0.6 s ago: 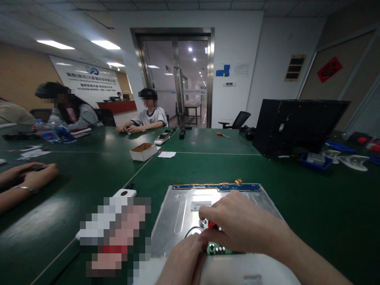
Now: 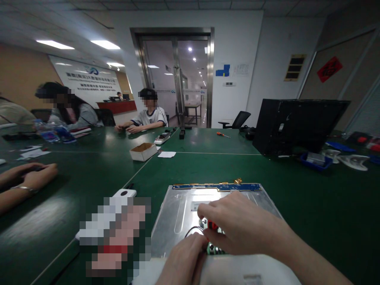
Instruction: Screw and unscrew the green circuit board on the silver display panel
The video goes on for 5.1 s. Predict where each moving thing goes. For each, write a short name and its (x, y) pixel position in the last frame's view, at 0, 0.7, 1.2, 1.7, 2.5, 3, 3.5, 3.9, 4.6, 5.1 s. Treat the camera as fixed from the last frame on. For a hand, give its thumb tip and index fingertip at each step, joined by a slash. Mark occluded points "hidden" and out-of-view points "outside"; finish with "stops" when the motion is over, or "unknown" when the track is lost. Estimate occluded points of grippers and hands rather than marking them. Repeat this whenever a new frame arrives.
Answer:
left hand: (204, 254)/(211, 251) (204, 254)/(211, 252) (204, 254)/(213, 249) (204, 253)/(212, 250) (204, 252)/(211, 249) (205, 253)/(211, 249) (204, 254)/(212, 241) (203, 253)/(212, 240) (205, 252)/(211, 247) (203, 253)/(211, 245)
right hand: (210, 233)/(206, 225) (212, 238)/(205, 228) (210, 237)/(204, 227) (211, 239)/(202, 224) (209, 238)/(206, 227) (211, 239)/(207, 230) (210, 240)/(205, 230) (208, 239)/(206, 229) (212, 237)/(208, 231) (209, 238)/(208, 235)

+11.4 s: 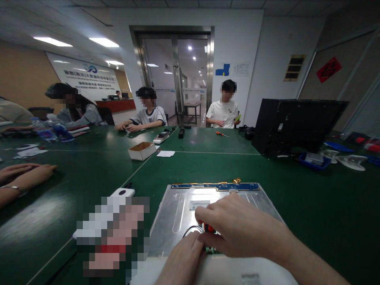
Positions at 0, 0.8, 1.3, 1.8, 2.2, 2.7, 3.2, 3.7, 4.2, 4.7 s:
orange and black screwdriver: (207, 227) (207, 230) (207, 227) (208, 227) (217, 213) (211, 223) stops
right hand: (203, 239)/(207, 231) (211, 237)/(204, 230) (208, 233)/(203, 227) (210, 232)/(204, 225) (218, 217)/(214, 213) (213, 230)/(210, 227) (212, 232)/(209, 229) (209, 231)/(206, 226) stops

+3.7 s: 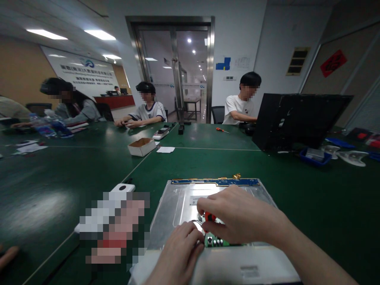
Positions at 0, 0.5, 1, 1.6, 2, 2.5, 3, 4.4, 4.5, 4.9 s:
orange and black screwdriver: (209, 218) (208, 218) (209, 219) (212, 217) (213, 216) (215, 213) (224, 192) (242, 185) (242, 184) (244, 182)
left hand: (199, 245)/(205, 245) (199, 244)/(205, 244) (199, 243)/(205, 244) (199, 245)/(205, 246) (199, 245)/(204, 247) (199, 245)/(205, 247) (201, 246)/(207, 242) (234, 211)/(237, 214) stops
right hand: (209, 225)/(206, 221) (207, 226)/(205, 221) (207, 225)/(204, 220) (209, 224)/(209, 218) (210, 224)/(208, 218) (213, 220)/(209, 212) (222, 195)/(222, 188) (247, 188)/(244, 184) (246, 188)/(244, 185) (247, 185)/(248, 179)

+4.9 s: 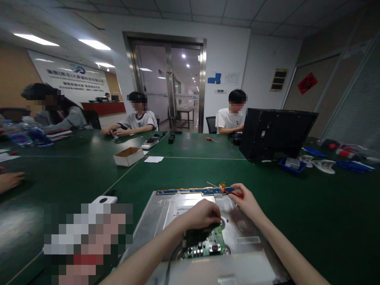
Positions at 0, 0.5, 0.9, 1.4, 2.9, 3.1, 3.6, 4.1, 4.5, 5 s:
orange and black screwdriver: (226, 191) (220, 168) (226, 189) (222, 195) (222, 201) stops
right hand: (228, 194)/(230, 188) (221, 164)/(227, 155) (224, 192)/(223, 184) (222, 198)/(219, 191) (219, 204)/(220, 202) (222, 201)/(220, 201) (221, 204)/(219, 202) (223, 204)/(219, 200) (220, 203)/(216, 199) (219, 206)/(217, 197)

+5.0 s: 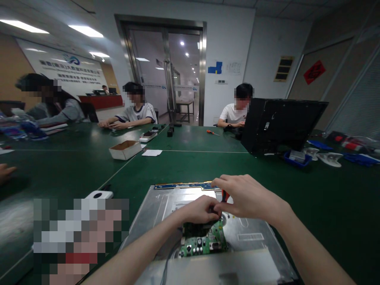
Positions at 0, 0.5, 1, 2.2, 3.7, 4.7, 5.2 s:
right hand: (219, 203)/(217, 194) (220, 198)/(217, 192) (222, 198)/(221, 191) (224, 198)/(220, 189) (225, 198)/(217, 189) (222, 201)/(215, 191) (224, 197)/(220, 190)

